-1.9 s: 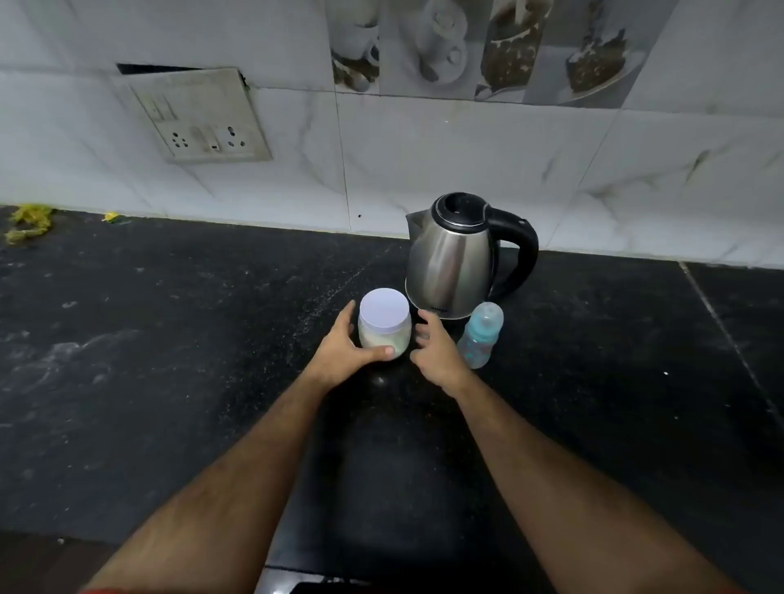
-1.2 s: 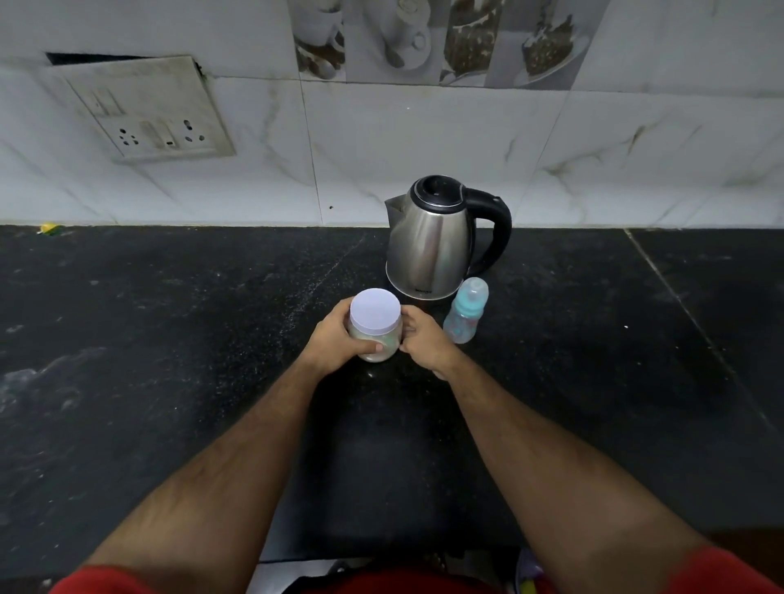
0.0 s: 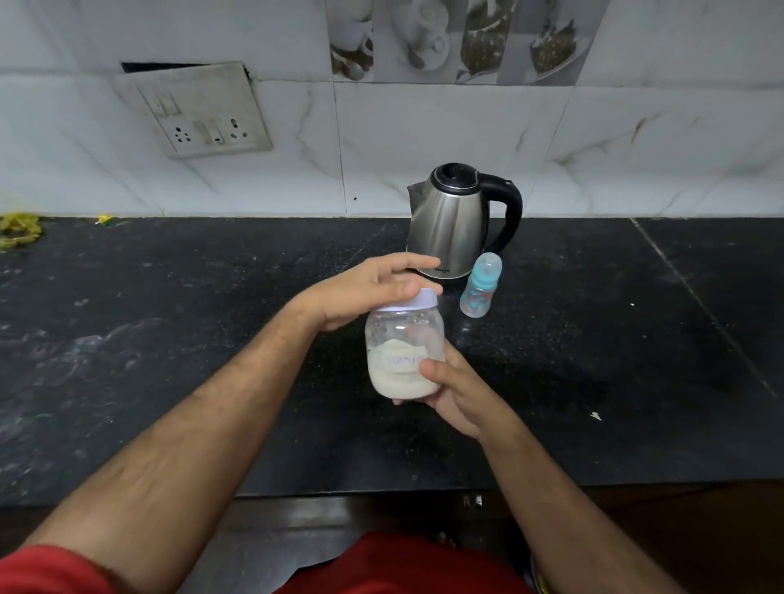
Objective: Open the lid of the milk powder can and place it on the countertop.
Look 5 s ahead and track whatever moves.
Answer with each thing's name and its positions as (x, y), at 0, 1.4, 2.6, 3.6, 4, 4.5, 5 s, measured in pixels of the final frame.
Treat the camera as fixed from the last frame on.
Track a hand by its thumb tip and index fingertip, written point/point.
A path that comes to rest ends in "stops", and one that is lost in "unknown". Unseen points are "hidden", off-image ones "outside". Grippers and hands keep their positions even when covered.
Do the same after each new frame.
clear milk powder jar: (405, 352) (408, 327) (419, 328) (437, 332) (433, 334) (427, 334) (396, 328)
lavender jar lid: (410, 298) (406, 280) (415, 283) (353, 308) (332, 316) (320, 321) (317, 320)
small mint green scoop: hidden (411, 331) (427, 336) (442, 343) (438, 344) (435, 344) (404, 337)
left hand: (434, 291)/(438, 268) (400, 277)/(388, 254) (422, 292)/(402, 249) (360, 299)/(359, 300) (333, 315)/(320, 312) (322, 320)/(299, 312) (371, 342)/(375, 326)
right hand: (408, 359)/(396, 329) (395, 350)/(415, 306) (400, 353)/(428, 306) (419, 364)/(448, 318) (417, 364)/(444, 318) (411, 366)/(437, 319) (381, 361)/(405, 320)

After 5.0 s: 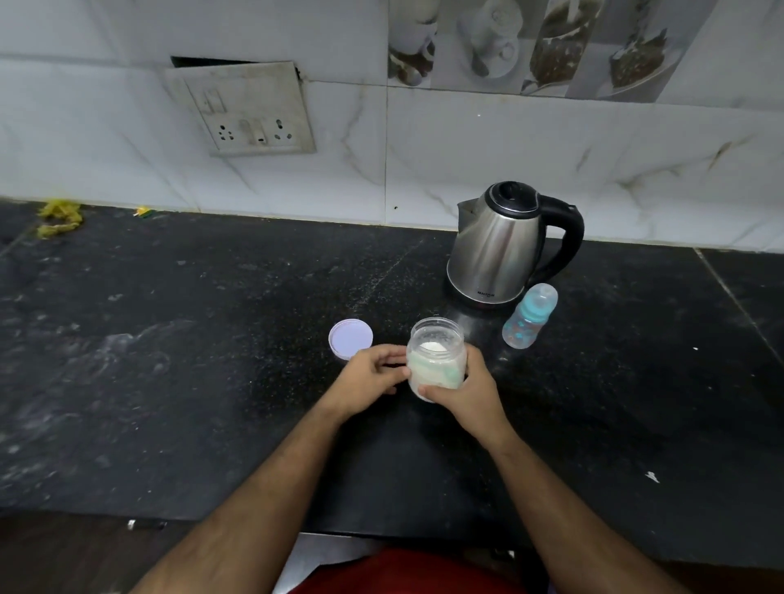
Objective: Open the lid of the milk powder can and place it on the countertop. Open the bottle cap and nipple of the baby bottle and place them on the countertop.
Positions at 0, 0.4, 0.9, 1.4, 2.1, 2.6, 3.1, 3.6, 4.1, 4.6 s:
clear milk powder jar: (436, 359) (399, 334) stops
clear baby bottle: (522, 329) (522, 329) (522, 329) (522, 329) (526, 332) (525, 350) (530, 402) (526, 430) (533, 425) (575, 433)
clear dome bottle cap: (541, 298) (541, 298) (541, 298) (541, 298) (541, 298) (540, 313) (530, 348) (532, 368) (541, 365) (541, 342)
bottle nipple with blue ring: (534, 309) (534, 309) (534, 309) (534, 309) (536, 311) (536, 326) (534, 365) (534, 388) (538, 387) (586, 389)
small mint green scoop: (443, 369) hidden hidden hidden (409, 334) stops
left hand: (408, 372)/(412, 353) (379, 353)/(386, 328) (371, 356)/(371, 341) (461, 383)/(462, 370) (532, 333)/(520, 300) (538, 344)/(526, 315) (532, 364)/(526, 356) (535, 374)/(536, 365) (545, 370)/(544, 357) (547, 344)/(533, 328)
right hand: (419, 396)/(446, 351) (384, 364)/(395, 331) (404, 370)/(441, 323) (500, 389)/(508, 378) (555, 346)/(545, 313) (542, 360)/(532, 336) (520, 407)/(526, 380) (514, 423)/(518, 400) (518, 422)/(534, 395) (564, 425)/(582, 406)

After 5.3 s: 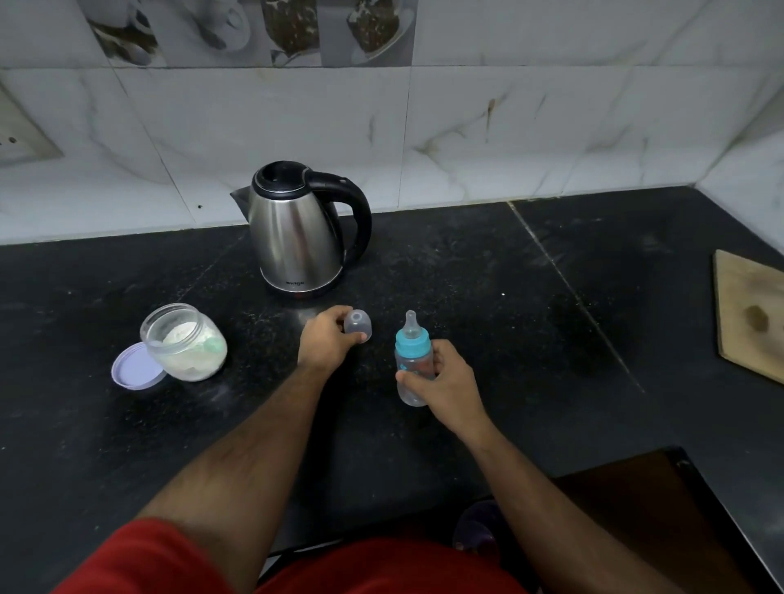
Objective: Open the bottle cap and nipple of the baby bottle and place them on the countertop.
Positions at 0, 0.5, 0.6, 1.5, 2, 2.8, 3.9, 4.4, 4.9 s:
clear baby bottle: (415, 377) (411, 376) (409, 377) (307, 388) (273, 390) (287, 383) (275, 388) (294, 382) (366, 362)
bottle nipple with blue ring: (412, 338) (406, 337) (405, 338) (287, 328) (248, 330) (268, 336) (242, 340) (265, 329) (300, 327)
left hand: (365, 339)/(349, 309) (369, 337)/(345, 300) (362, 319)/(341, 297) (320, 332)/(334, 333) (278, 342)/(282, 338) (275, 344)/(284, 332) (259, 344)/(272, 317) (289, 339)/(280, 322) (319, 341)/(301, 314)
right hand: (398, 375)/(417, 349) (394, 375)/(412, 345) (392, 375)/(410, 346) (281, 401)/(283, 374) (253, 405)/(257, 386) (260, 399)/(285, 375) (244, 406)/(271, 375) (266, 404)/(295, 372) (339, 385)/(365, 353)

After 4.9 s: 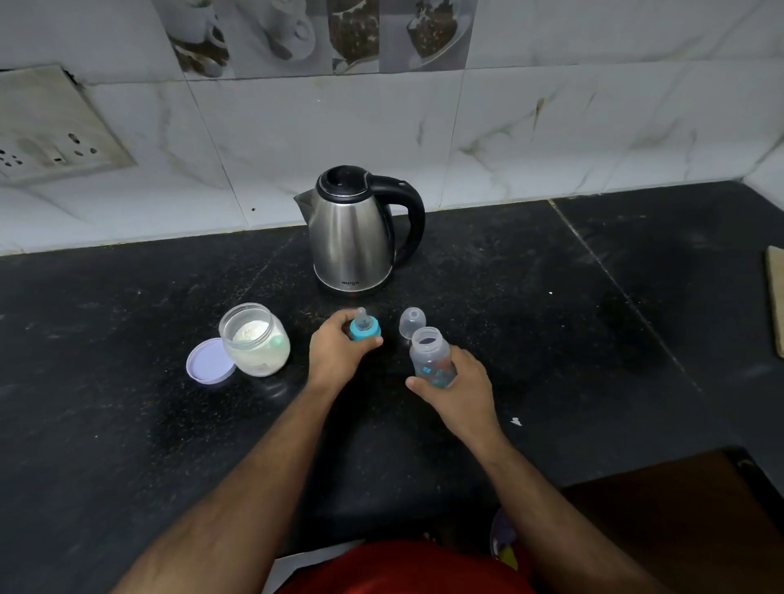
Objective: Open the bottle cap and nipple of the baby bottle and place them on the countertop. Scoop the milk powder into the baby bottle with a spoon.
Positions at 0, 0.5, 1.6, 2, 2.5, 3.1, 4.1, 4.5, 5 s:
clear baby bottle: (432, 360) (451, 365) (403, 377) (338, 374) stops
left hand: (382, 340)/(362, 313) (384, 340)/(371, 314) (371, 394)/(378, 376) (318, 403)/(324, 377) (262, 382)/(247, 369) (278, 362)/(243, 319) (272, 385)/(252, 318) (269, 383)/(253, 321) (275, 375)/(253, 318)
right hand: (407, 382)/(429, 351) (432, 387)/(446, 352) (386, 405)/(399, 367) (322, 404)/(336, 369) (311, 407)/(359, 334) (254, 322)/(252, 322) (266, 364)/(264, 359) (260, 346)/(252, 345) (263, 337)/(269, 330)

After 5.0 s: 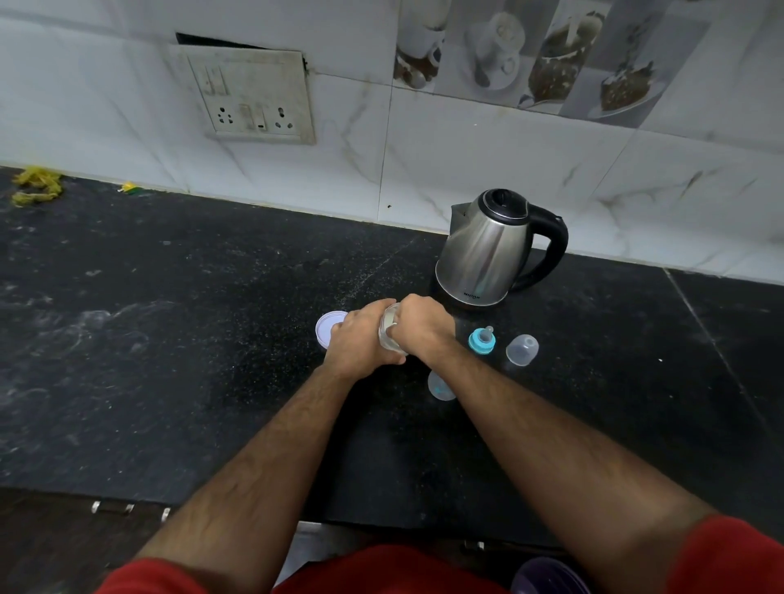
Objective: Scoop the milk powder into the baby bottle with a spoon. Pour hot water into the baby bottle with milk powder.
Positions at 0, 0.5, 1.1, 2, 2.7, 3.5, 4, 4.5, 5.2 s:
clear baby bottle: (442, 383) (442, 383) (442, 383) (442, 383) (442, 383) (442, 383) (442, 383) (442, 383) (448, 366)
small mint green scoop: hidden (405, 323) (415, 318) (473, 356) (476, 356) (436, 309) (414, 313) (393, 316) (393, 316)
left hand: (405, 360)/(394, 303) (404, 360)/(390, 302) (405, 356)/(389, 303) (414, 354)/(389, 309) (413, 355)/(389, 309) (413, 356)/(392, 310) (413, 354)/(391, 310) (396, 348)/(348, 297) (472, 386)/(454, 351)
right hand: (400, 323)/(403, 318) (413, 318)/(422, 324) (432, 311)/(444, 323) (490, 352)/(492, 361) (495, 357)/(494, 361) (455, 307)/(457, 317) (407, 319)/(411, 320) (484, 352)/(496, 357) (531, 339)/(537, 336)

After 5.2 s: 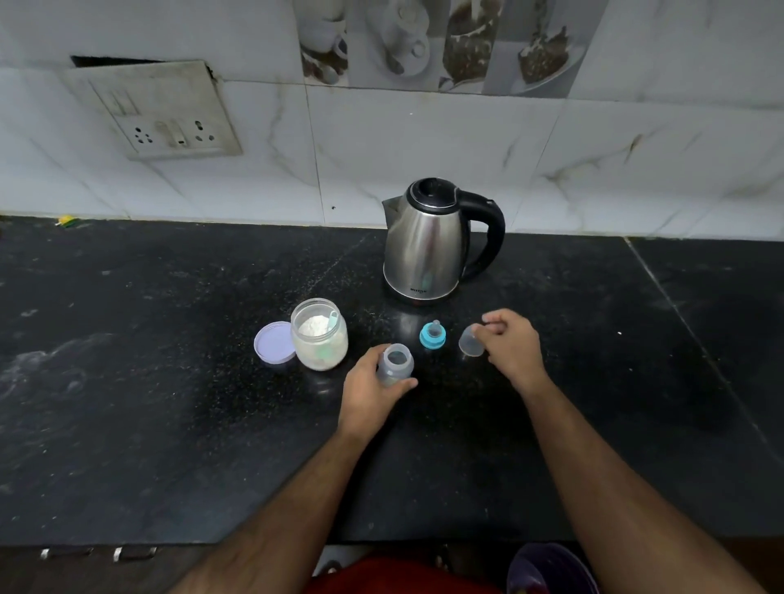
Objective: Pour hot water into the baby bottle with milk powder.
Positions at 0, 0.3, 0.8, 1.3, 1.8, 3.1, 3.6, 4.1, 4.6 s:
clear baby bottle: (394, 366) (401, 349) (406, 336) (407, 340) (403, 354) (381, 399) (374, 388) (377, 388) (381, 377)
steel kettle with black handle: (426, 242) (426, 242) (431, 241) (428, 240) (456, 220) (476, 384) (477, 382) (499, 382) (506, 371)
left hand: (416, 385)/(396, 351) (423, 366)/(402, 335) (429, 350)/(408, 322) (428, 354)/(409, 326) (424, 369)/(404, 338) (400, 417)/(378, 381) (390, 405)/(373, 366) (390, 406)/(379, 364) (397, 395)/(384, 352)
right hand: (474, 328)/(480, 325) (491, 268)/(509, 256) (476, 246)/(480, 234) (470, 241)/(476, 232) (513, 218)/(521, 210) (539, 391)/(547, 383) (542, 360)/(541, 359) (558, 336)/(566, 341) (559, 315)/(577, 324)

